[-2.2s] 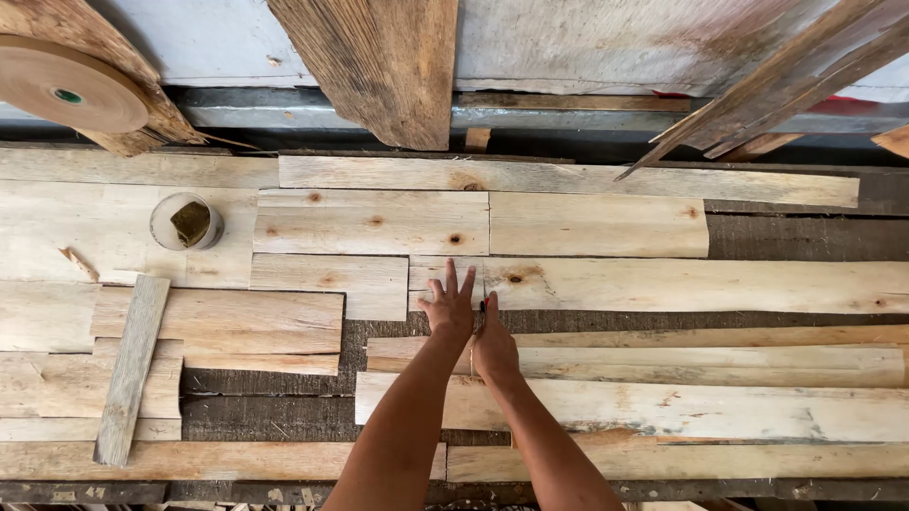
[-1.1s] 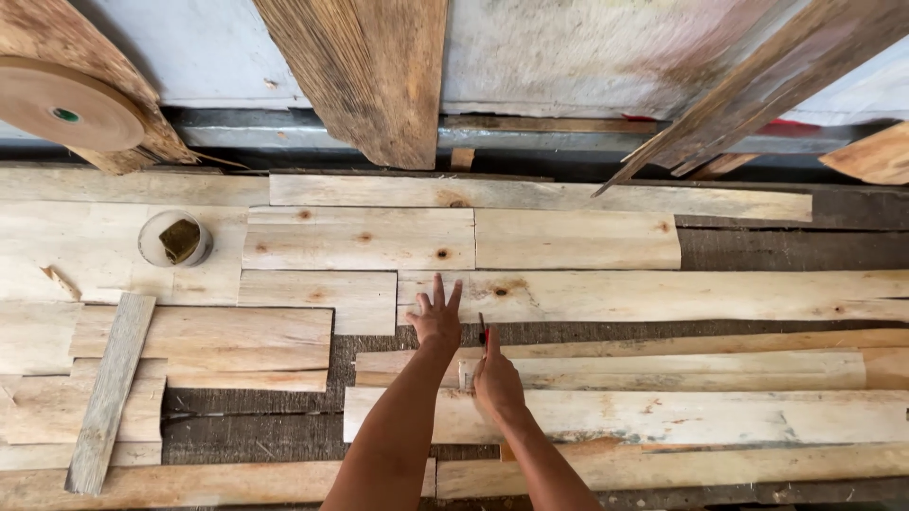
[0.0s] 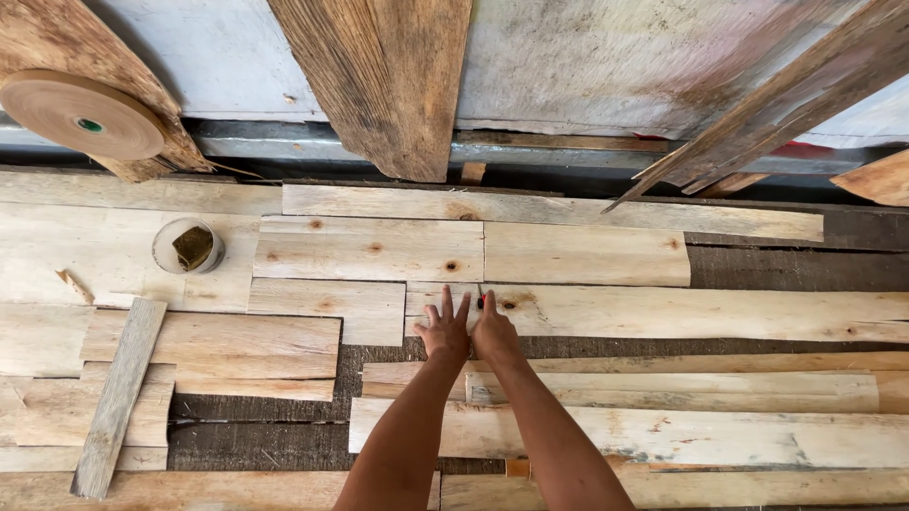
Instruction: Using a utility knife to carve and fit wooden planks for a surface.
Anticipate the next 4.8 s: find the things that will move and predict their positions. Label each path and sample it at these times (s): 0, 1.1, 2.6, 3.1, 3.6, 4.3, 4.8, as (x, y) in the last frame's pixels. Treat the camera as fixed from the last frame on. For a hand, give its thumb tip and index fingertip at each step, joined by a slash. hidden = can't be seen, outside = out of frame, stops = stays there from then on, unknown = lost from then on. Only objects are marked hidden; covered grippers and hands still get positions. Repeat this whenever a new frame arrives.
red utility knife: (481, 301) (480, 351) (479, 309) (480, 358) (484, 306) (477, 306) (478, 347)
right hand: (480, 319)/(495, 289) (476, 372)/(492, 342) (476, 324)/(491, 297) (478, 380)/(491, 347) (481, 323)/(494, 295) (473, 327)/(490, 294) (473, 369)/(489, 335)

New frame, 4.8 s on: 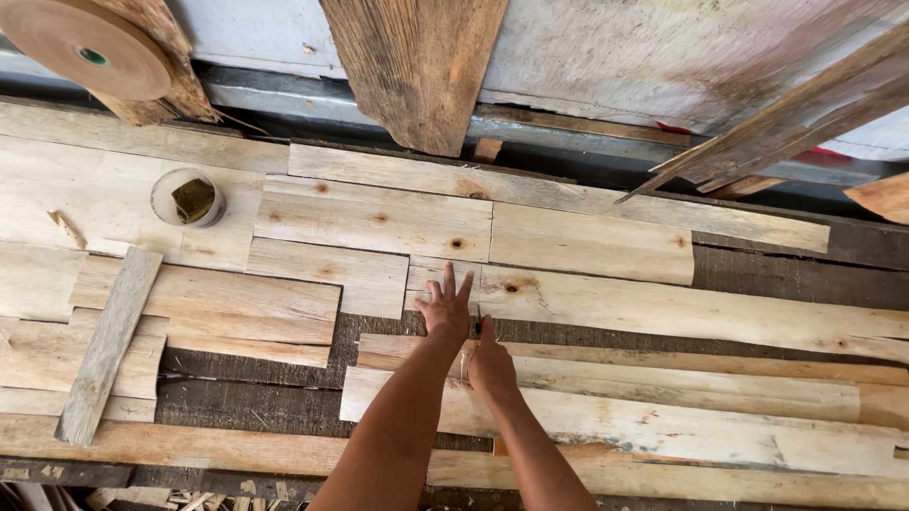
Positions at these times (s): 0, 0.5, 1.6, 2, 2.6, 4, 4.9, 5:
red utility knife: (480, 326) (486, 291) (488, 347) (521, 282) (516, 276) (526, 291) (505, 404) (510, 413)
long pale wood strip with dark knot and split end: (693, 312) (693, 312) (693, 312) (693, 312) (705, 313) (717, 319) stops
small pale wood offcut: (442, 287) (442, 287) (442, 287) (458, 287) (462, 289) (477, 306) (478, 493) outside
left hand: (452, 312)/(470, 271) (454, 316)/(470, 271) (449, 315)/(471, 273) (461, 318)/(464, 268) (468, 324)/(469, 268) (469, 315)/(465, 308) outside/(479, 487) outside
right hand: (474, 347)/(492, 316) (481, 304)/(498, 281) (486, 363)/(495, 338) (508, 291)/(524, 285) (496, 289)/(521, 275) (510, 294)/(513, 293) (496, 417)/(500, 419) (501, 427)/(502, 427)

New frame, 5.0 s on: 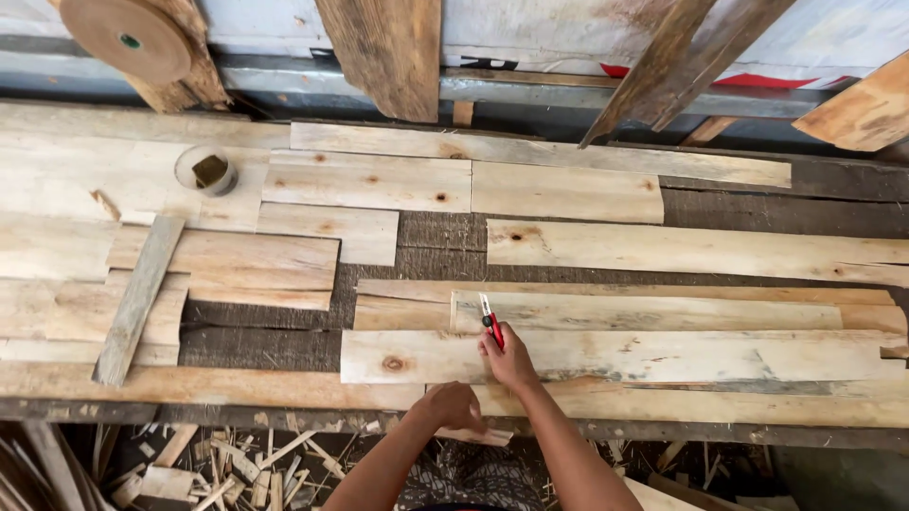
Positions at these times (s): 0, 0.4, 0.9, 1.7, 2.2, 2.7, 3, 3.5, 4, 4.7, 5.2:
red utility knife: (491, 322) (508, 304) (515, 250) (466, 245) (450, 240) (438, 238) (437, 237) (435, 236) (467, 249) (559, 251) (572, 252)
long pale wood strip with dark knot and split end: (696, 250) (696, 250) (693, 246) (656, 246) (642, 244) (632, 243) (630, 243) (628, 242) (625, 246) (617, 251) (619, 250)
left hand: (480, 434)/(472, 424) (477, 354)/(473, 346) (442, 299)/(442, 293) (404, 256)/(400, 230) (401, 260)/(401, 228) (395, 255)/(395, 228) (394, 254)/(395, 227) (397, 261)/(420, 235) (417, 258)/(421, 237) (471, 277)/(458, 248) (482, 279)/(464, 249)
right hand: (484, 334)/(486, 336) (505, 320)/(505, 298) (511, 257)/(520, 239) (461, 254)/(472, 239) (445, 249)/(457, 234) (432, 246)/(443, 232) (432, 246)/(442, 231) (431, 246)/(441, 231) (458, 257)/(461, 250) (554, 262)/(561, 253) (569, 266)/(580, 251)

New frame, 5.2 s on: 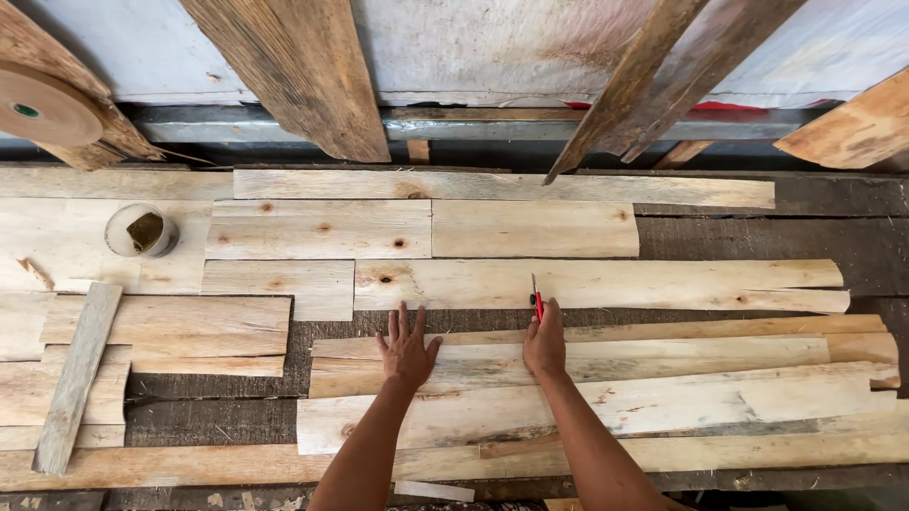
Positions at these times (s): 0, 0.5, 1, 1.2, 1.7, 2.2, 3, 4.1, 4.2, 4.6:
red utility knife: (537, 301) (534, 302) (534, 302) (533, 294) (531, 277) (533, 281) (580, 290) (582, 293) (578, 292) (602, 288)
left hand: (440, 337)/(420, 304) (443, 339)/(424, 305) (443, 340)/(424, 304) (443, 341)/(423, 303) (445, 334)/(425, 301) (494, 335)/(474, 299) (489, 330)/(470, 296) (515, 330)/(490, 298) (534, 328)/(523, 297) (578, 318)/(562, 290)
right hand: (534, 317)/(546, 299) (532, 316)/(537, 300) (533, 318)/(536, 303) (533, 312)/(540, 293) (532, 295)/(539, 274) (536, 296)/(538, 276) (580, 306)/(588, 286) (582, 307)/(593, 285) (578, 307)/(590, 286) (603, 304)/(606, 288)

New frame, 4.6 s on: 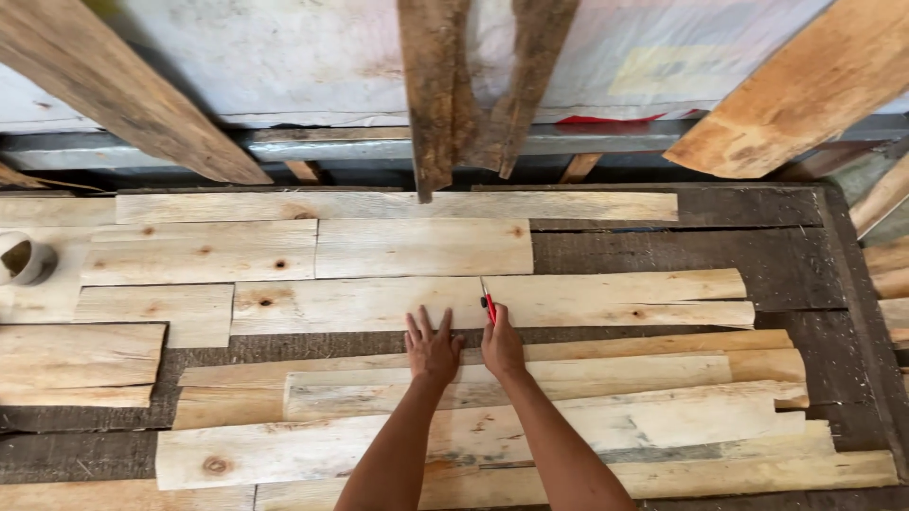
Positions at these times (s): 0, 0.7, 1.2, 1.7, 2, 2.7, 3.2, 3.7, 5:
red utility knife: (489, 305) (545, 298) (558, 291) (541, 298) (538, 299) (537, 299) (536, 302) (535, 302) (537, 316)
left hand: (460, 336)/(447, 308) (517, 318)/(509, 285) (521, 307)/(517, 276) (520, 305)/(519, 276) (520, 305)/(519, 276) (521, 303)/(518, 276) (519, 305)/(517, 275) (520, 304)/(516, 275) (526, 314)/(515, 275)
right hand: (487, 322)/(493, 305) (543, 312)/(546, 296) (555, 305)/(559, 292) (542, 321)/(552, 287) (539, 324)/(547, 288) (537, 322)/(545, 286) (535, 326)/(544, 290) (535, 327)/(544, 288) (540, 338)/(546, 303)

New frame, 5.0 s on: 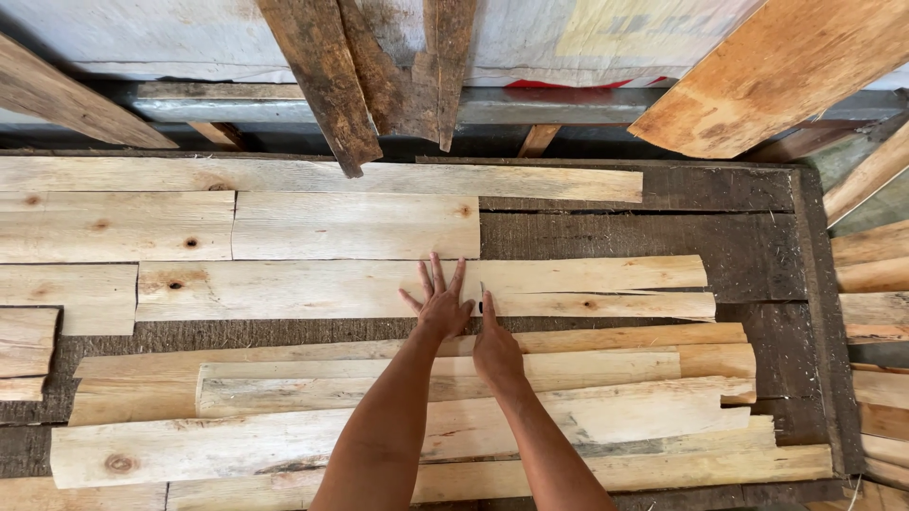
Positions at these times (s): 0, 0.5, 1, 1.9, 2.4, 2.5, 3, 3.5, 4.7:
red utility knife: (481, 305) (482, 310) (483, 324) (483, 279) (480, 280) (480, 285) (483, 323) (490, 328) (482, 316)
right hand: (483, 330)/(492, 292) (482, 339)/(492, 297) (486, 358)/(490, 311) (486, 302)/(491, 267) (482, 301)/(488, 268) (482, 307)/(489, 273) (487, 351)/(491, 313) (494, 346)/(494, 311) (484, 345)/(489, 306)

